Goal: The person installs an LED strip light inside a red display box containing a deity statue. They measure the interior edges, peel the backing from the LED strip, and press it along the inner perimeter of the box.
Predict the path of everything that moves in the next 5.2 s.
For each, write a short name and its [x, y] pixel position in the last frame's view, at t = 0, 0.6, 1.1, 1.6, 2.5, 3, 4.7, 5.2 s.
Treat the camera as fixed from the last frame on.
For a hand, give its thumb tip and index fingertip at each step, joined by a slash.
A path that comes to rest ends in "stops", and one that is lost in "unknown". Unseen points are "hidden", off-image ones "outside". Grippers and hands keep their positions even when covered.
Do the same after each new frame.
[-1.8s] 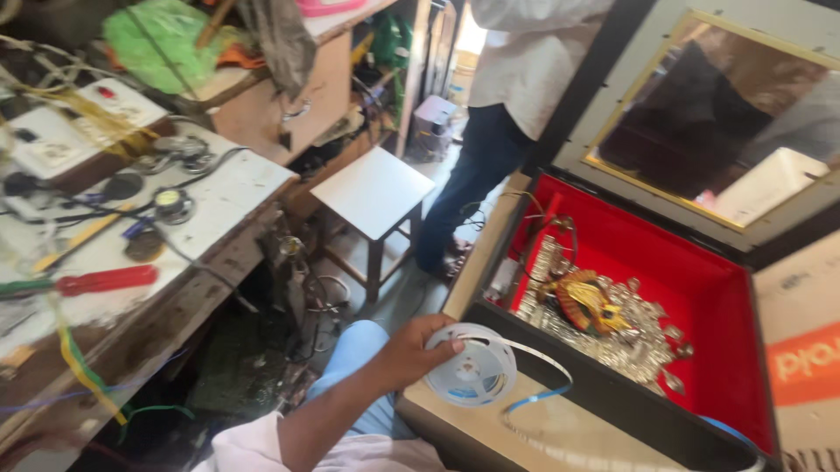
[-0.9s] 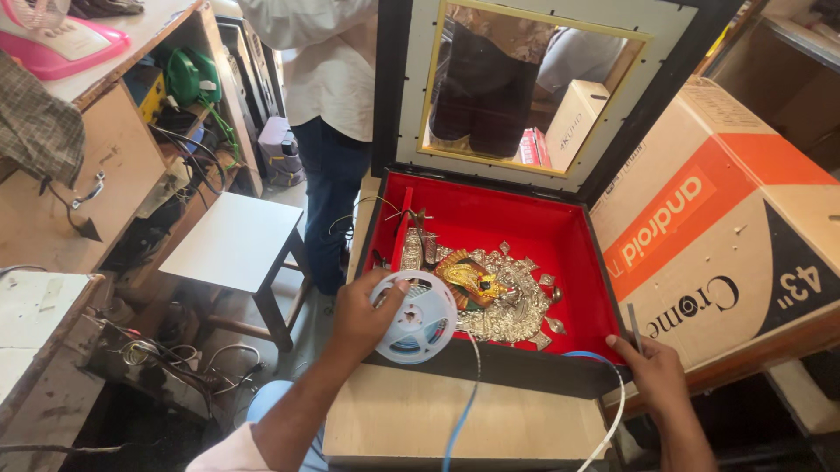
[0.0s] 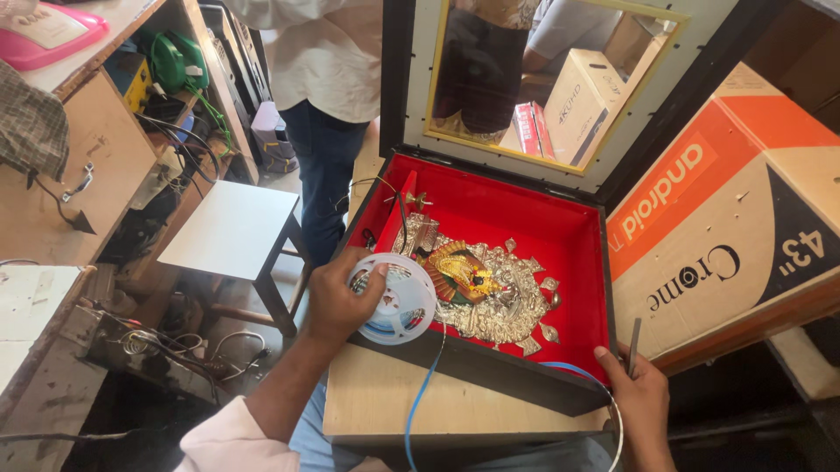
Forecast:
red-lined display box with statue: [486, 278] [486, 273] [478, 264] [486, 265] [473, 261] stops
white LED strip reel: [391, 299] [387, 293] [379, 266] [373, 258] [167, 355] [383, 389] [392, 360] hidden
white LED strip: [610, 400] [590, 385] [567, 363] [554, 369] [324, 414] [556, 414] [491, 438] [561, 399]
thin metal blade tool: [635, 344] [636, 347] [615, 336] [617, 350] [648, 341] [671, 334] hidden hidden
left hand: [382, 263]/[375, 258] [383, 258]/[373, 255] [375, 233]/[367, 231] [371, 223]/[365, 222] [146, 321]/[152, 310] [339, 350]/[347, 340] unknown
right hand: [601, 349]/[604, 342] [604, 356]/[614, 349] [589, 345]/[600, 339] [586, 361]/[597, 358] unknown

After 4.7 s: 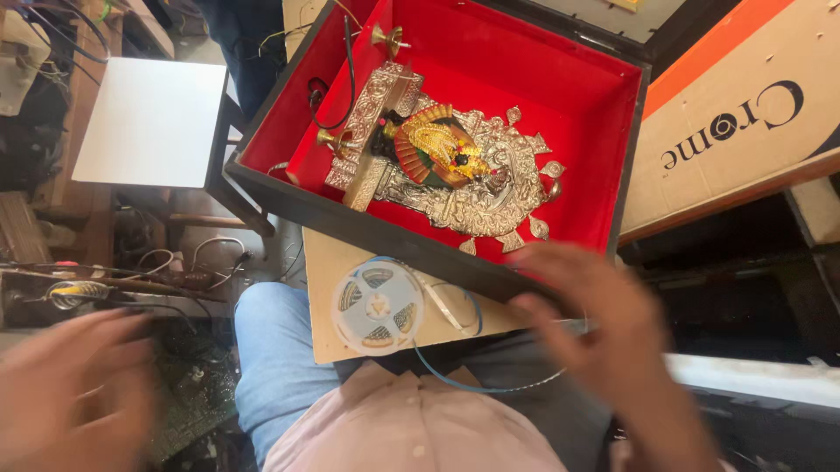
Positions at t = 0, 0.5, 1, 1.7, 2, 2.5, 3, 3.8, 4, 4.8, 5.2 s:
white LED strip: [512, 388] [581, 309] [490, 284] [512, 306] [532, 318] [555, 358] [554, 360] [575, 369] [585, 321] [582, 240] [593, 238]
blue backing tape: hidden [507, 274] [507, 274] [507, 274] [544, 291] [582, 355] [590, 369] [618, 324] [618, 258] [580, 193] [592, 194]
right hand: [514, 313]/[518, 269] [533, 264]/[513, 242] [532, 256]/[500, 253] [563, 286]/[555, 282] [604, 300]/[596, 286] [681, 378]/[683, 375] [702, 393]/[705, 391] [708, 439]/[713, 436] [677, 305]/[681, 302] [596, 152]/[602, 143] [609, 148]/[610, 142]

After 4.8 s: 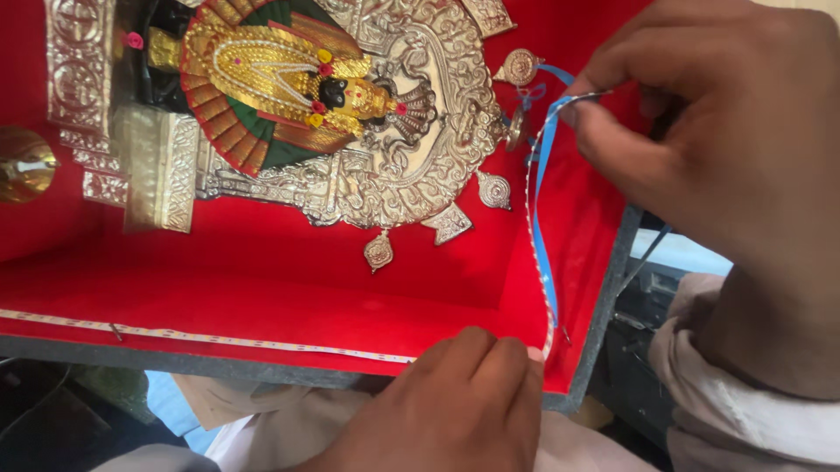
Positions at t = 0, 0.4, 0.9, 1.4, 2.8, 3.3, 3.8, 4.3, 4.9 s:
red-lined display box with statue: [322, 157] [322, 157] [322, 157] [322, 157] [322, 157] [322, 157] [210, 106] [152, 98] [40, 150]
white LED strip: [541, 282] [560, 284] [550, 285] [567, 276] [555, 343] [542, 354] [539, 332] [529, 315] [536, 307]
blue backing tape: [545, 170] [566, 176] [584, 136] [619, 109] [616, 50] [600, 57] [573, 71] [475, 94] [615, 168]
left hand: [518, 409]/[503, 390] [528, 419]/[517, 389] [520, 422]/[533, 393] [543, 436]/[532, 380] [563, 329]/[576, 305] [533, 330]/[560, 317] [521, 293]/[548, 287] [543, 240]/[556, 234] [565, 182]/[616, 163]
right hand: [577, 112]/[590, 90] [605, 104]/[609, 92] [642, 75]/[643, 58] [664, 57]/[672, 46] [718, 251]/outside [532, 388]/[590, 314] [524, 357]/[565, 269] [528, 347]/[590, 275] [532, 311]/[590, 220]

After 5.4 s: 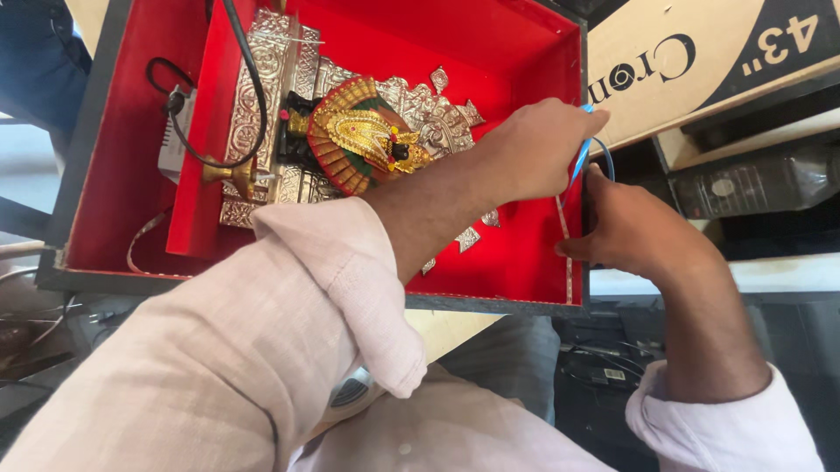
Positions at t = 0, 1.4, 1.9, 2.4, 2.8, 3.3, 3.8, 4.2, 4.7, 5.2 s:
white LED strip: [566, 236] [571, 235] [573, 228] [571, 222] [572, 234] [572, 237] [571, 234] [570, 231] [558, 194] [698, 139]
blue backing tape: [581, 155] [561, 62] [556, 32] [570, 95] [575, 84] [578, 87] [574, 82] [545, 65] [538, 68] [539, 122]
left hand: [563, 164]/[601, 116] [557, 139]/[575, 38] [558, 126]/outside [553, 105]/outside [556, 120]/outside [550, 126]/[559, 7] [555, 63]/outside [510, 25]/outside [504, 26]/outside [482, 87]/[457, 73]
right hand: [559, 249]/[585, 193] [568, 201]/[581, 201] [566, 180]/[579, 183] [564, 171]/[578, 175] [559, 185]/[577, 161] [563, 171]/[579, 164] [565, 158]/[584, 173] [566, 150]/[585, 139] [569, 224]/[555, 215] [716, 199]/[707, 172]

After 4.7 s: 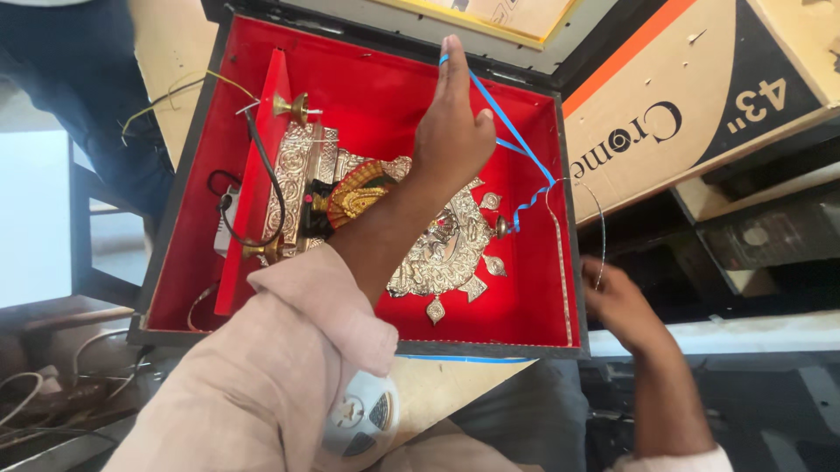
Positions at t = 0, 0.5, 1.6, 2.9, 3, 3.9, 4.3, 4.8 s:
white LED strip: [559, 249] [670, 193] [553, 215] [563, 226] [563, 232] [556, 214] [558, 212] [550, 189]
blue backing tape: [518, 142] [566, 187] [584, 219] [468, 210] stops
left hand: [482, 113]/[447, 36] [467, 163]/[446, 153] [521, 210]/[545, 183] [559, 209]/[546, 196] [558, 208]/[544, 197] [551, 197]/[538, 191] [556, 197]/[543, 189] [536, 181]/[534, 177]
right hand: [572, 278]/[560, 269] [695, 249]/[688, 223] [575, 213]/[594, 173] [567, 232]/[581, 195] [558, 260]/[576, 208] [555, 222]/[574, 204] [552, 218]/[573, 211] [549, 197]/[573, 218]

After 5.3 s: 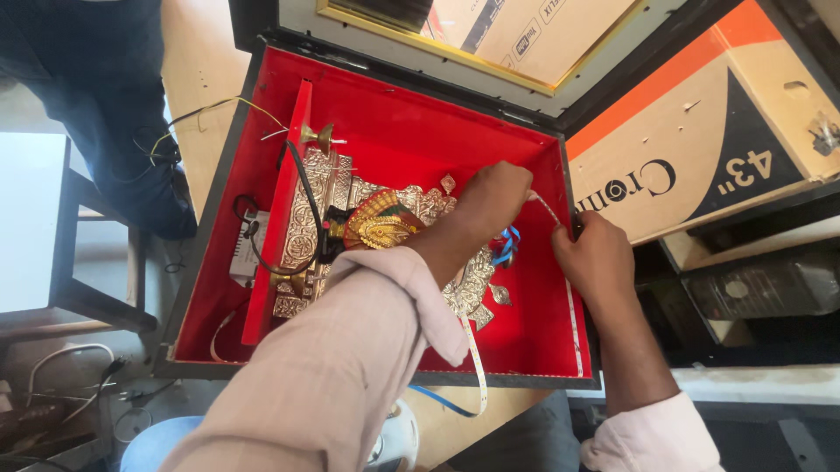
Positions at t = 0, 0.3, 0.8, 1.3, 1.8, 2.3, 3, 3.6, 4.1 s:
white LED strip: [551, 214] [556, 213] [561, 209] [562, 208] [559, 199] [556, 191] [549, 182] [561, 200] [562, 205]
blue backing tape: [507, 246] [507, 246] [507, 246] [507, 246] [507, 246] [507, 246] [507, 246] [491, 214] [530, 161]
left hand: [536, 193]/[521, 192] [543, 184]/[532, 187] [545, 172]/[545, 175] [554, 176]/[549, 177] [554, 177]/[548, 176] [550, 174]/[546, 172] [527, 159]/[526, 163] [548, 161]/[547, 157] [525, 140]/[516, 139]
right hand: [559, 229]/[576, 228] [560, 227]/[579, 221] [561, 227]/[580, 224] [559, 226]/[579, 223] [559, 208]/[578, 219] [556, 198]/[572, 163] [552, 192]/[578, 171] [550, 167]/[563, 179] [552, 172]/[572, 158]

